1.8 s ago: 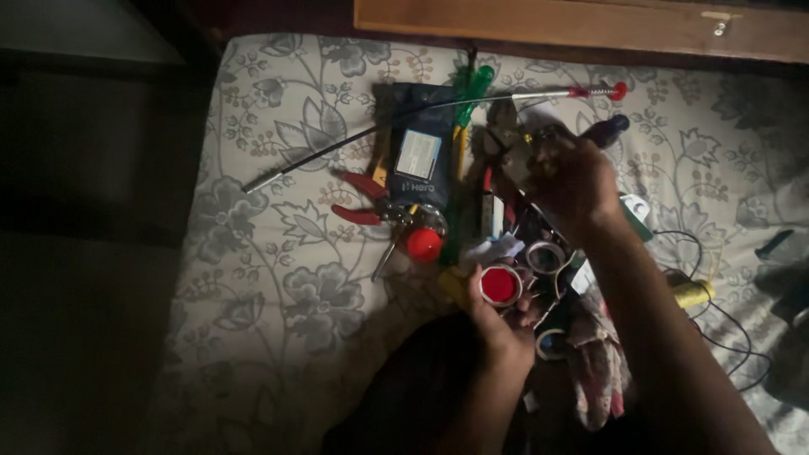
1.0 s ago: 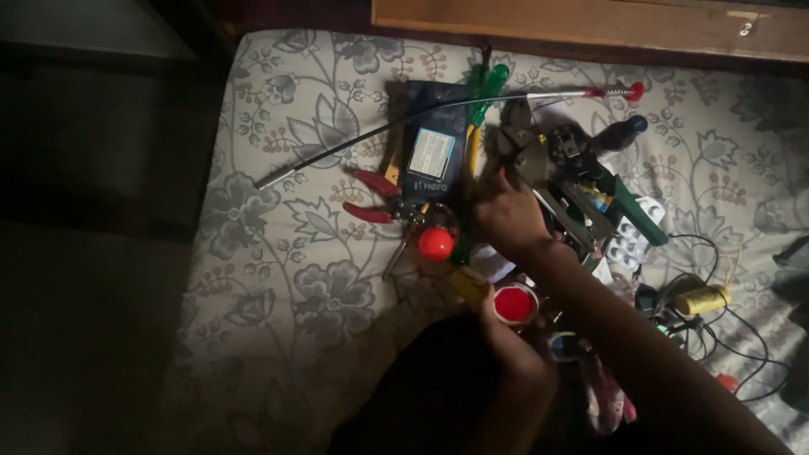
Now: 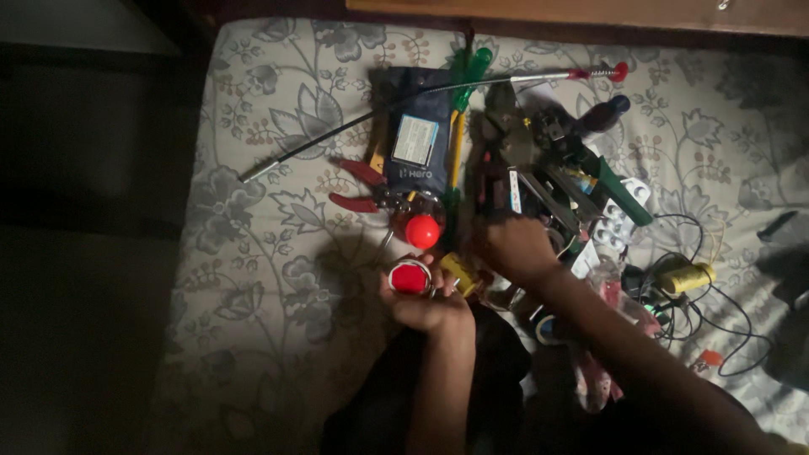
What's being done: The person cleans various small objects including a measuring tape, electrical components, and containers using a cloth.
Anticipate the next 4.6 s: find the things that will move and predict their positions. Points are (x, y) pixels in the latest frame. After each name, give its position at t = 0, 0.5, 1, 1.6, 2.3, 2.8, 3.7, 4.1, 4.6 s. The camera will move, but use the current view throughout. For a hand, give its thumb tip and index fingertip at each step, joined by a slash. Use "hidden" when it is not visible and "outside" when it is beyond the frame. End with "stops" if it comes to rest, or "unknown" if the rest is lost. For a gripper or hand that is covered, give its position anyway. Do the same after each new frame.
small round white-rimmed container: (410, 279) (428, 272) (599, 297) (622, 314) (562, 271) (563, 270) (475, 266) (503, 309) (485, 309)
red container lid: (410, 277) (428, 269) (600, 296) (623, 312) (562, 271) (563, 270) (476, 263) (505, 305) (486, 306)
white and pink cloth: (604, 335) (604, 335) (604, 335) (604, 335) (604, 335) (604, 335) (808, 437) outside outside
bunch of small metal screws: (445, 286) (461, 288) (653, 364) (670, 361) hidden hidden (686, 185) stops
left hand: (378, 280)/(410, 261) (395, 273)/(428, 254) (564, 291)/(602, 266) (597, 305)/(638, 287) (536, 262)/(564, 244) (536, 260)/(565, 241) (449, 277)/(467, 238) (475, 307)/(498, 289) (563, 321)/(582, 310)
right hand: (475, 249)/(481, 243) (493, 243)/(487, 225) (647, 321)/(625, 314) (664, 333)/(645, 313) (741, 251)/(735, 251) (689, 139)/(698, 143) (578, 354)/(568, 321) (558, 397)/(544, 374) (596, 390)/(610, 350)

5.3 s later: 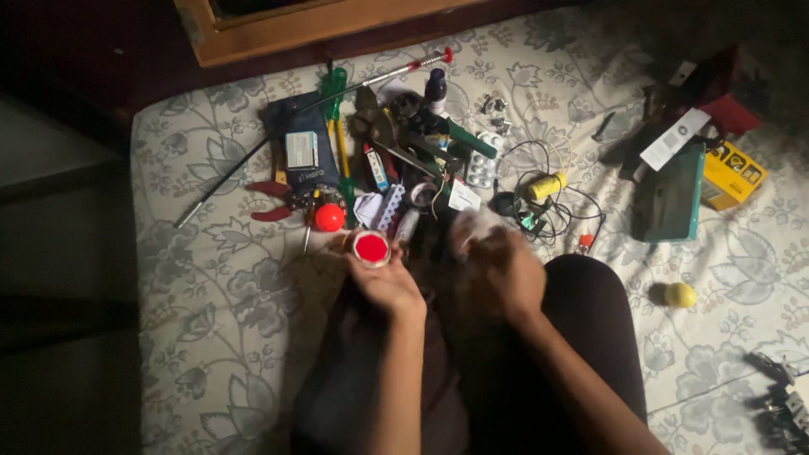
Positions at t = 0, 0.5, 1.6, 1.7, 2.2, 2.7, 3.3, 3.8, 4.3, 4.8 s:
small round white-rimmed container: (370, 249) (478, 251) (458, 247) (448, 245) (455, 236) (460, 236) stops
red container lid: (370, 248) (480, 251) (458, 245) (448, 245) (457, 235) (462, 236) (465, 235) (469, 239) (467, 233) (467, 232)
white and pink cloth: (478, 240) (497, 243) (522, 230) (502, 284) (485, 285) stops
left hand: (352, 259)/(359, 233) (478, 249)/(490, 239) (432, 246)/(443, 231) (425, 242)/(441, 231) (446, 242)/(443, 217) (450, 240)/(447, 215) (454, 239)/(450, 216) (462, 240)/(458, 218) stops
right hand: (491, 266)/(499, 234) (508, 245)/(511, 227) (528, 234)/(536, 212) (486, 252)/(497, 234) (459, 258)/(466, 224) (465, 258)/(474, 223) (464, 256)/(474, 227) (478, 239)/(480, 227) stops

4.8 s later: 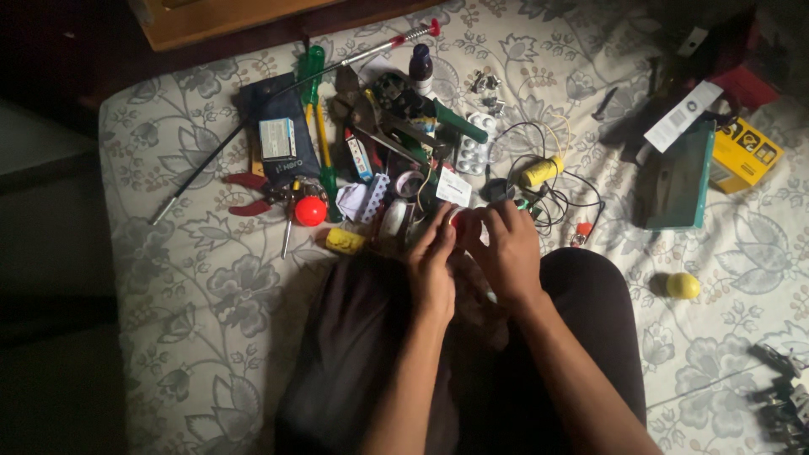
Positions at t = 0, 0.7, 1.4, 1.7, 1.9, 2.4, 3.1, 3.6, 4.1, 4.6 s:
small round white-rimmed container: (455, 225) (457, 227) (451, 233) (446, 231) (445, 231) (447, 232) (439, 232) (428, 231) (439, 227) (444, 209)
red container lid: (460, 224) (465, 226) (455, 232) (475, 227) (489, 220) (478, 218) (500, 212) (542, 229) (524, 239) (524, 239)
left hand: (452, 228)/(451, 205) (454, 227)/(451, 213) (429, 216)/(448, 221) (414, 216)/(439, 213) (413, 220)/(444, 211) (419, 219)/(443, 209) (412, 216)/(446, 207) (401, 216)/(434, 206) (411, 214)/(442, 203) (412, 203)/(441, 185)
right hand: (465, 231)/(476, 215) (472, 229)/(482, 214) (471, 238)/(473, 215) (488, 239)/(498, 215) (487, 224)/(484, 210) (488, 220)/(491, 215) (505, 220)/(502, 217) (556, 231)/(548, 218) (528, 141)/(525, 135) (502, 96)/(502, 97)

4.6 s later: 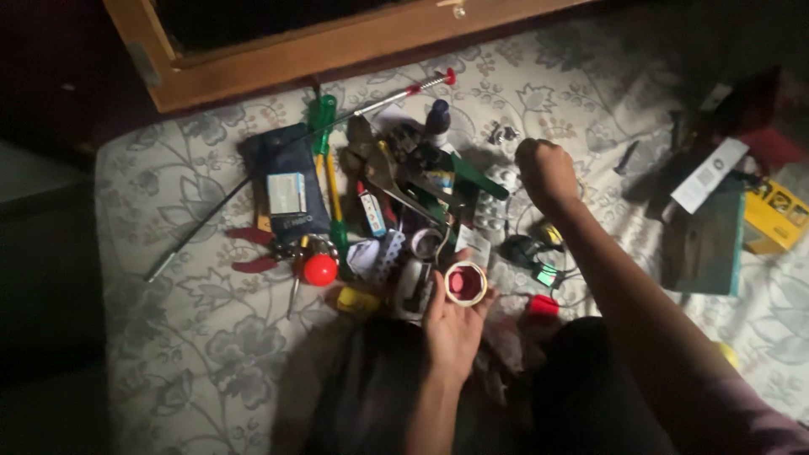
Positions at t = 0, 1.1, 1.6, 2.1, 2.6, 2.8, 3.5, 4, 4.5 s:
bunch of small metal screws: (503, 133) (474, 283) (472, 281) stops
right hand: (521, 159)/(519, 159) (479, 304)/(479, 282) (537, 143)/(537, 131) (521, 200)/(520, 189) (478, 287)/(480, 268) (475, 290)/(475, 266) (478, 285)/(478, 271) stops

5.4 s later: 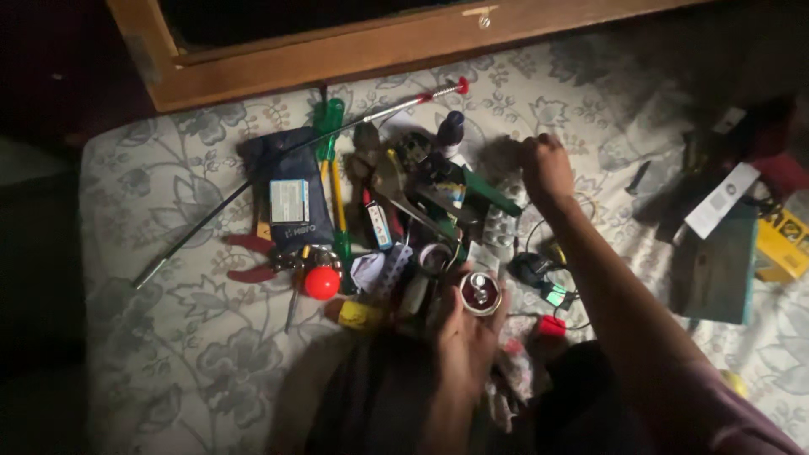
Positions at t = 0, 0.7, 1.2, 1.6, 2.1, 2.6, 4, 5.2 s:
left hand: (452, 290)/(468, 267) (455, 304)/(461, 277) (457, 306)/(462, 275) (453, 301)/(458, 271) (456, 294)/(466, 266) (453, 288)/(458, 261) (458, 290)/(463, 268) (458, 294)/(465, 270)
right hand: (520, 156)/(516, 149) (501, 309)/(505, 291) (497, 310)/(494, 291) (527, 307)/(521, 289) (524, 150)/(516, 132) (545, 243)/(540, 229) (547, 238)/(543, 229) (499, 308)/(493, 294)

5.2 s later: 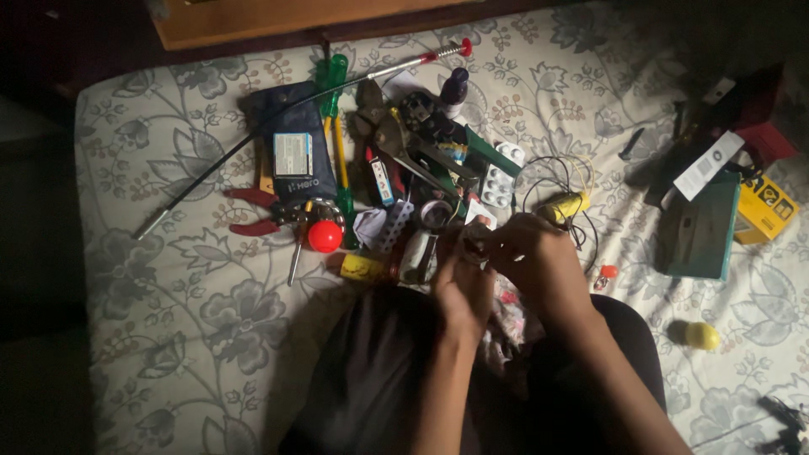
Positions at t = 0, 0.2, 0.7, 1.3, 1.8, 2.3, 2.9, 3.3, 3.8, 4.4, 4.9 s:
small round white-rimmed container: (475, 244) (476, 241) (476, 239) (482, 240) (474, 236) (481, 246) (481, 243) (477, 242) (446, 236) (446, 249) (447, 259)
white and pink cloth: (508, 318) (508, 318) (508, 318) (508, 318) (508, 318) (508, 318) (508, 318) (508, 318) (489, 330) (474, 283) (505, 371)
bunch of small metal screws: (477, 243) (476, 238) (476, 237) (482, 238) (474, 233) (481, 239) (481, 237) (478, 237) (446, 234) (447, 247) (447, 258)
left hand: (454, 246)/(461, 223) (454, 243)/(457, 222) (454, 243)/(457, 223) (459, 247)/(467, 227) (449, 236)/(462, 215) (461, 249)/(466, 230) (459, 248)/(466, 227) (455, 247)/(459, 225) (420, 240)/(435, 216) (494, 267)/(478, 232) (431, 252)/(436, 232)
right hand: (496, 254)/(491, 240) (500, 253)/(491, 237) (499, 248)/(502, 235) (533, 119)/(524, 103) (530, 172)/(524, 158) (487, 263)/(487, 245) (480, 271)/(481, 253) (496, 260)/(495, 238) (498, 320)/(494, 302) (499, 275)/(502, 247) (528, 327)/(533, 306)

